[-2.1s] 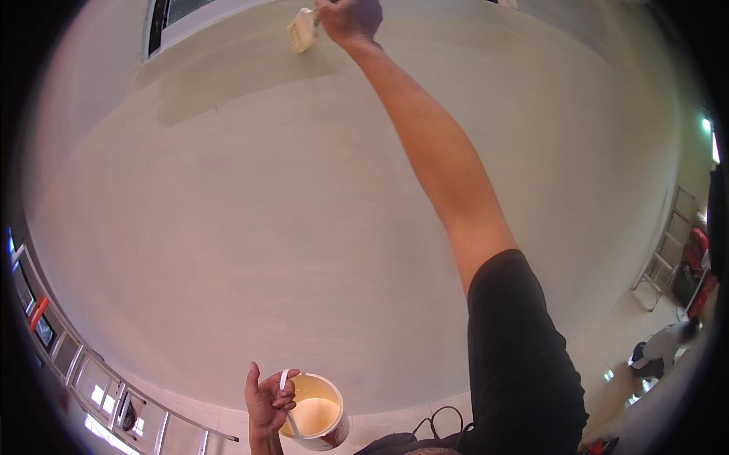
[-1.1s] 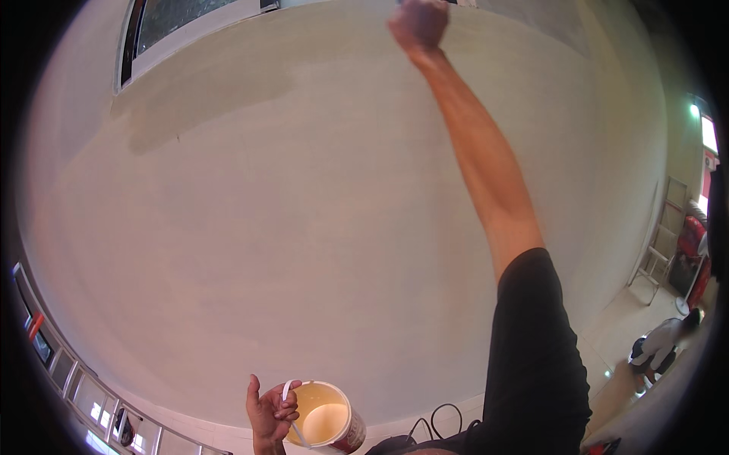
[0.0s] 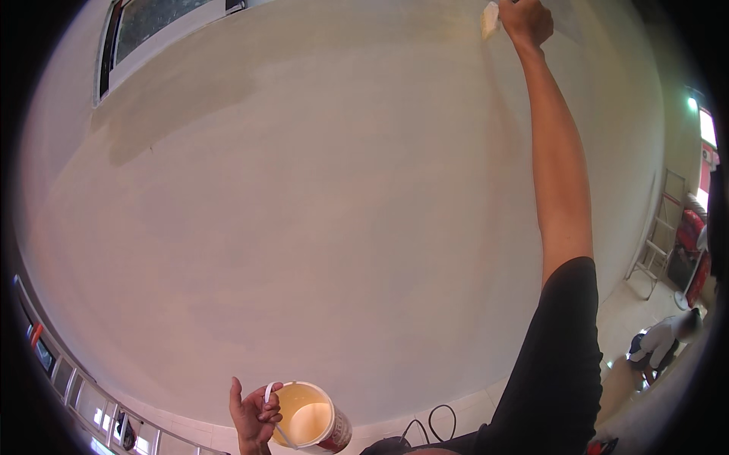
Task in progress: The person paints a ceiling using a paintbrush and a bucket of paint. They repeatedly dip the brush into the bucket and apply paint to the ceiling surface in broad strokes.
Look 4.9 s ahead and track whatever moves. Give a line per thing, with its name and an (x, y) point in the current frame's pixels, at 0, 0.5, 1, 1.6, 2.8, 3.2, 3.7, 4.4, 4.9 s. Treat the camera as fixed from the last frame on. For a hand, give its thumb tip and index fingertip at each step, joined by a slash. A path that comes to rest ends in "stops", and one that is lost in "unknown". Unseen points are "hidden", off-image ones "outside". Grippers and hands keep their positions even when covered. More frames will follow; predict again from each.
wide paintbrush with green handle: (493, 14) (443, 3) outside outside (307, 34) (243, 59) (516, 44) (351, 328) (266, 370)
small paint bucket with white handle: (310, 417) (310, 411) (310, 417) (310, 414) (296, 417) (296, 419) (296, 413) (287, 409) (290, 426)
left hand: (228, 376)/(280, 388) (229, 372)/(282, 383) (230, 379)/(281, 388) (233, 374)/(285, 384) (237, 375)/(287, 390) (236, 373)/(284, 389) (241, 373)/(286, 384) (245, 368)/(285, 381) (265, 386)/(277, 390)
right hand: outside/(521, 5) outside outside outside (246, 34)/(253, 32) (242, 41)/(255, 43) (530, 37)/(544, 52) (382, 333)/(380, 326) (291, 399)/(275, 383)

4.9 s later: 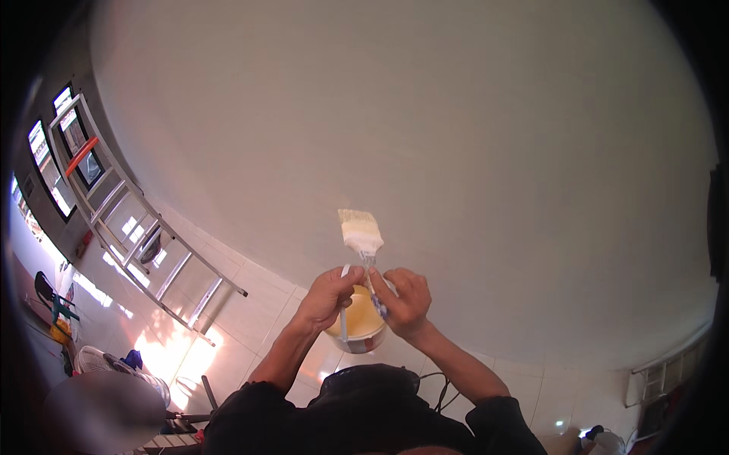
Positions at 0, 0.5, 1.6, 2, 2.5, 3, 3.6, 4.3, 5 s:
wide paintbrush with green handle: (367, 250) (319, 253) (274, 249) (254, 248) (247, 254) (249, 259) (283, 258) (408, 232) (379, 305)
small paint bucket with white handle: (357, 321) (313, 317) (274, 301) (263, 301) (258, 306) (255, 308) (290, 310) (321, 309) (369, 328)
left hand: (356, 267)/(363, 274) (320, 272)/(318, 275) (282, 272)/(267, 265) (264, 269)/(250, 264) (257, 275)/(242, 270) (259, 279)/(246, 274) (284, 284)/(275, 270) (287, 239)/(324, 266) (331, 257)/(374, 285)
right hand: (378, 294)/(373, 272) (333, 292)/(325, 274) (386, 72)/(393, 44) outside outside (297, 110)/(288, 97) (298, 282)/(278, 272) (415, 225)/(417, 222) (378, 309)/(390, 306)

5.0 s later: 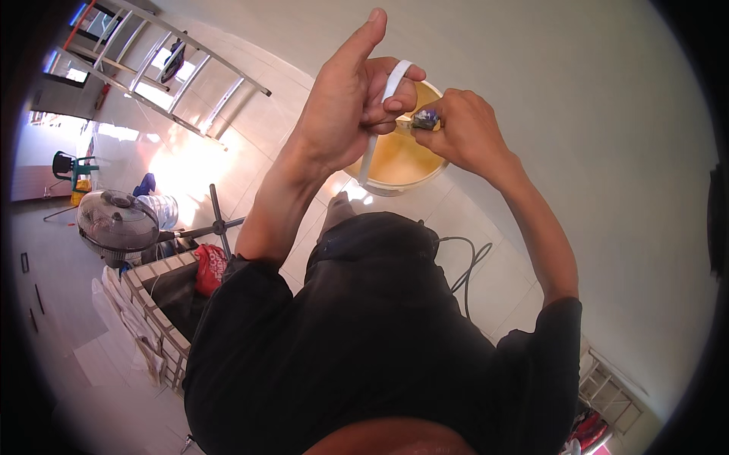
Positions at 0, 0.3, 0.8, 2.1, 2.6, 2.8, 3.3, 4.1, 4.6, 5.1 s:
wide paintbrush with green handle: (421, 121) (418, 121) (393, 65) (396, 79) (378, 95) (396, 77) (379, 46) (358, 38) (347, 54) (358, 45)
small paint bucket with white handle: (399, 146) (391, 120) (310, 56) (360, 106) (355, 100) (337, 79) (285, 28) (279, 46) (285, 55) (284, 56)
left hand: (366, 13)/(427, 83) outside/(440, 69) outside/(376, 17) outside/(381, 53) outside/(394, 48) outside/(381, 41) outside/(345, 8) outside/(332, 4) outside/(333, 8) outside/(328, 15)
right hand: (418, 125)/(435, 127) (414, 123)/(417, 120) (381, 66)/(386, 56) (396, 88)/(399, 75) (380, 97)/(391, 94) (388, 83)/(399, 74) (373, 50)/(380, 37) (361, 45)/(363, 35) (344, 58)/(352, 58) (357, 55)/(365, 46)

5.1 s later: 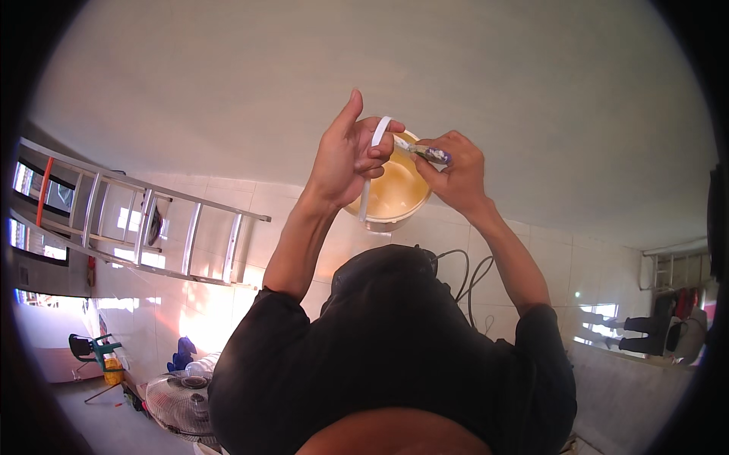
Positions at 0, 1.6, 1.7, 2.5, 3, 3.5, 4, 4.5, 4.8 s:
wide paintbrush with green handle: (415, 149) (388, 164) (394, 150) (390, 155) (386, 163) (396, 148) (380, 169) (394, 164) (389, 171)
small paint bucket with white handle: (386, 182) (373, 167) (370, 170) (374, 179) stops
left hand: (350, 91)/(403, 134) (336, 86)/(388, 121) (334, 88)/(386, 123) (338, 94)/(387, 129) (327, 92)/(385, 128) (323, 91)/(384, 127) (328, 88)/(387, 125) stops
right hand: (418, 158)/(422, 148) (390, 165)/(395, 163) (396, 155)/(401, 148) (395, 163)/(400, 152) (387, 166)/(394, 163) (401, 159)/(403, 148) (382, 172)/(387, 167) (399, 165)/(409, 160) (393, 170)/(395, 169)

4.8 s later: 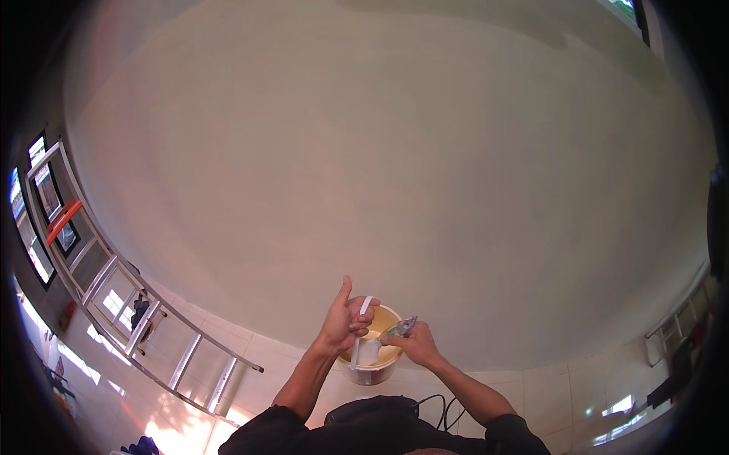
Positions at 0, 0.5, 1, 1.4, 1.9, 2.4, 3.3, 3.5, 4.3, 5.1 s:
wide paintbrush with green handle: (380, 340) (510, 139) (500, 31) (634, 96) outside (587, 38) outside outside (519, 9) (617, 78)
small paint bucket with white handle: (369, 345) (365, 339) (358, 343) (369, 335) (365, 339) (365, 335) (360, 334) (356, 333) (365, 333) (360, 329)
left hand: (342, 277)/(380, 305) (330, 275)/(370, 302) (318, 277)/(358, 301) (325, 271)/(367, 299) (325, 268)/(369, 299) (313, 264)/(361, 295) (314, 267)/(361, 298) (309, 267)/(356, 297) (311, 272)/(357, 302) (303, 267)/(351, 295)
right hand: (383, 339)/(385, 339) (533, 148)/(528, 154) (516, 30)/(514, 35) (640, 92)/(641, 104) outside (598, 35)/(599, 43) outside outside (515, 7)/(521, 15) (625, 78)/(626, 88)

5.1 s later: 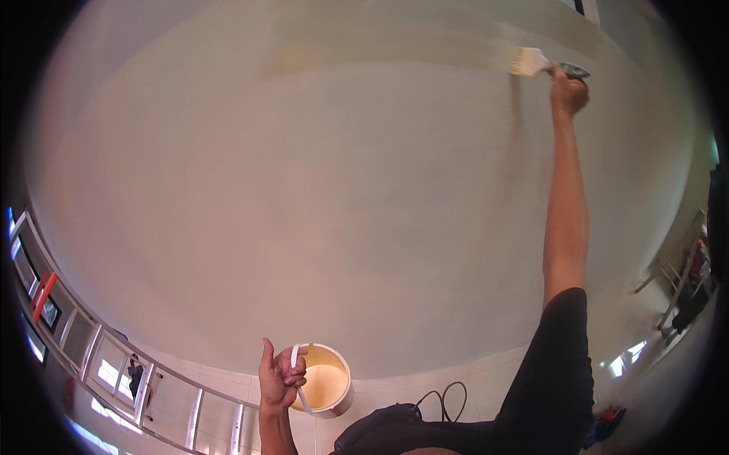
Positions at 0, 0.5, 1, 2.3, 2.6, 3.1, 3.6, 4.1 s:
wide paintbrush with green handle: (544, 65) (460, 253) (346, 359) (352, 356) (353, 350) (351, 345) (350, 368) (356, 346)
small paint bucket with white handle: (319, 380) (321, 377) (325, 380) (333, 381) stops
left hand: (259, 339)/(305, 353) (263, 329)/(314, 347) (280, 324)/(330, 349) (287, 324)/(339, 343) (280, 319)/(334, 336) stops
right hand: (553, 62)/(558, 72) (491, 247)/(484, 243) (345, 369)/(356, 364) (354, 361)/(351, 354) (358, 355)/(358, 347) (355, 351)/(356, 345) (355, 369)/(356, 363) (358, 352)/(358, 344)

